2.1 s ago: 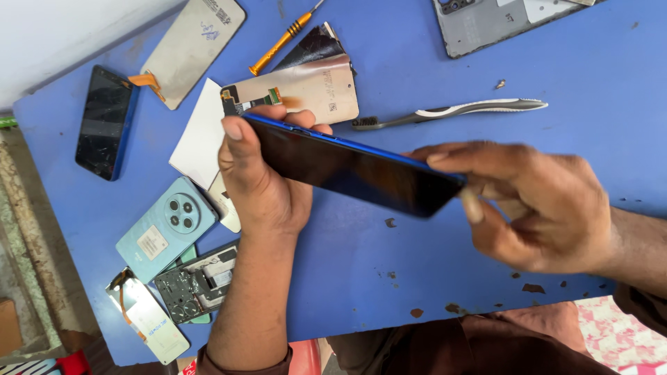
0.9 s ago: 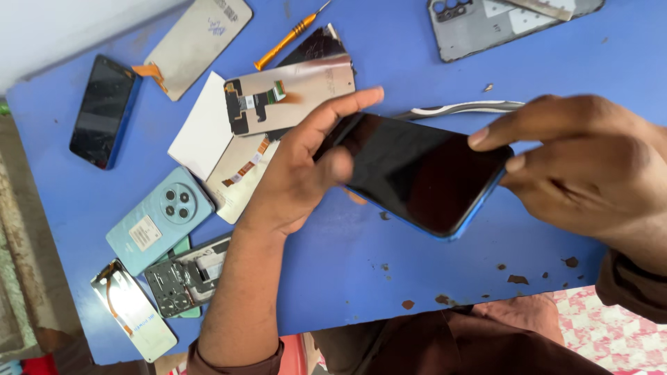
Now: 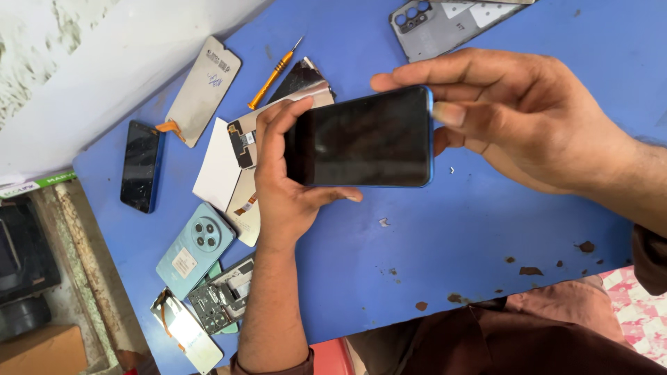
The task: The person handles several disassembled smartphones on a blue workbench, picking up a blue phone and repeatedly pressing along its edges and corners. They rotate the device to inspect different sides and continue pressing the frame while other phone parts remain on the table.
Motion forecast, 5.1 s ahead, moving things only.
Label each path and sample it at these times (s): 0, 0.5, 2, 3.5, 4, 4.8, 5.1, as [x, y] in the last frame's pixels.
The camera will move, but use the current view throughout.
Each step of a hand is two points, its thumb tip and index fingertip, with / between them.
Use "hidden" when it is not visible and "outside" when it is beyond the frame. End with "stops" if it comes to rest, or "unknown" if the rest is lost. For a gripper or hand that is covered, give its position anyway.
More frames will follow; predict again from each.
blue smartphone with black screen: [357, 141] [354, 146] [382, 194] [387, 200] [381, 202] [374, 190] [369, 179]
left hand: [369, 199]/[307, 110] [363, 206]/[303, 114] [372, 268]/[379, 159] [400, 268]/[400, 167] [401, 272]/[388, 163] [409, 255]/[345, 151] [409, 252]/[366, 191]
right hand: [456, 110]/[398, 78] [450, 126]/[423, 86] [449, 148]/[411, 149] [423, 154]/[402, 150] [406, 194]/[407, 148] [393, 262]/[373, 200] [389, 254]/[373, 197]

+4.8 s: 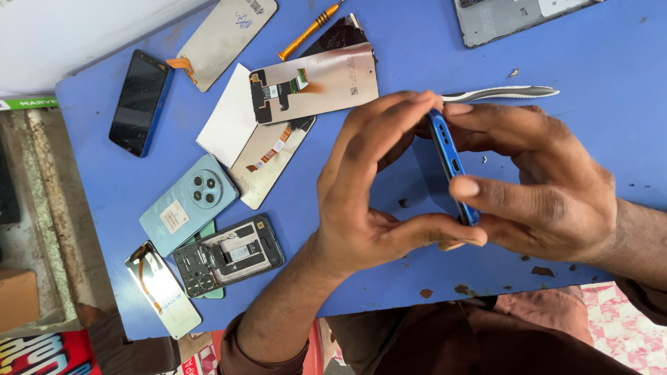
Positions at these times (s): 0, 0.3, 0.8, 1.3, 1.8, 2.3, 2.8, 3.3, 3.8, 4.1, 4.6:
blue smartphone with black screen: [446, 170] [443, 157] [435, 174] [451, 186] [446, 192] [455, 194] [448, 187] [440, 178] [412, 158] [410, 146] [421, 143]
left hand: [468, 246]/[424, 120] [472, 242]/[453, 168] [486, 242]/[449, 192] [458, 195]/[453, 215] [471, 193]/[462, 217] [462, 186]/[464, 220] [478, 188]/[474, 209] [490, 196]/[443, 195] [437, 189]/[356, 139] [425, 170]/[346, 130] [431, 161]/[361, 129]
right hand: [448, 252]/[454, 180] [443, 242]/[450, 177] [484, 232]/[481, 151] [481, 242]/[467, 168] [480, 197]/[468, 171] [496, 184]/[481, 172] [464, 207]/[484, 174] [469, 186]/[472, 171] [493, 170]/[459, 133] [453, 180]/[445, 143] [455, 141]/[455, 137]

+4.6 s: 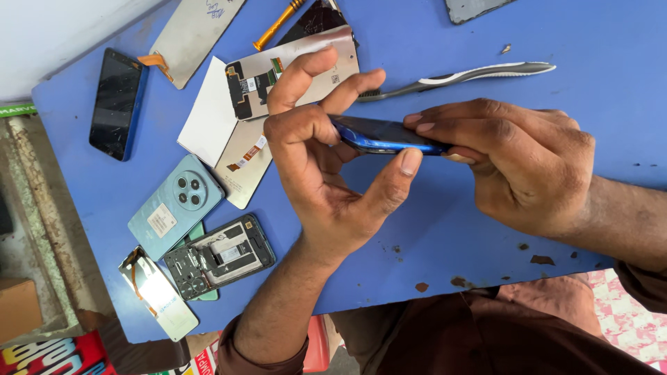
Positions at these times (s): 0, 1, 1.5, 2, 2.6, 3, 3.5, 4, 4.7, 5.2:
blue smartphone with black screen: [401, 138] [402, 145] [399, 158] [413, 174] [463, 87] [474, 98] [472, 99] [469, 102] [467, 99] [461, 114]
left hand: [412, 156]/[337, 126] [402, 148]/[333, 93] [373, 172]/[372, 150] [400, 204]/[406, 169] [418, 167]/[430, 125] [447, 186]/[454, 140] [442, 185]/[452, 139] [430, 181]/[430, 147] [426, 181]/[427, 156] [427, 171]/[432, 149]
right hand: [439, 134]/[438, 129] [411, 171]/[404, 126] [438, 160]/[415, 137] [448, 174]/[426, 157] [522, 69]/[474, 51] [511, 59]/[465, 52] [516, 66]/[477, 70] [511, 70]/[487, 61] [505, 76]/[481, 75] [491, 78]/[459, 63]

